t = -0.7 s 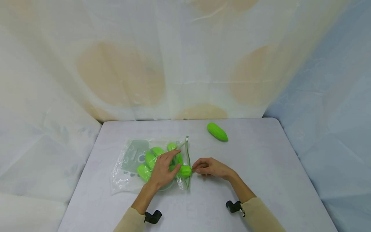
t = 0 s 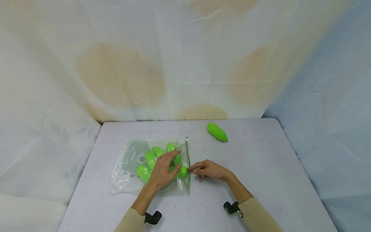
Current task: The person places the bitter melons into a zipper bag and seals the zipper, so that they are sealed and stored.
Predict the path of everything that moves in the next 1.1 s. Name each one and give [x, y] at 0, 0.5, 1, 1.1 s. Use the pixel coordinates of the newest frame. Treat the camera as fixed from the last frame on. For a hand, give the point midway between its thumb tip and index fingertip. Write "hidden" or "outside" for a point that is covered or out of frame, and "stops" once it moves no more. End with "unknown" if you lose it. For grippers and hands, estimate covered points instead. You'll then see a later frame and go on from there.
right hand: [192, 171] [190, 171] [199, 159] [202, 156]

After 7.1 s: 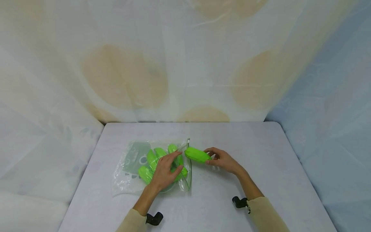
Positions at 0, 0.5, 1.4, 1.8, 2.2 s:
green bitter melon: [198, 155] [195, 157] [190, 159] stops
right hand: [206, 157] [201, 159] [194, 161] stops

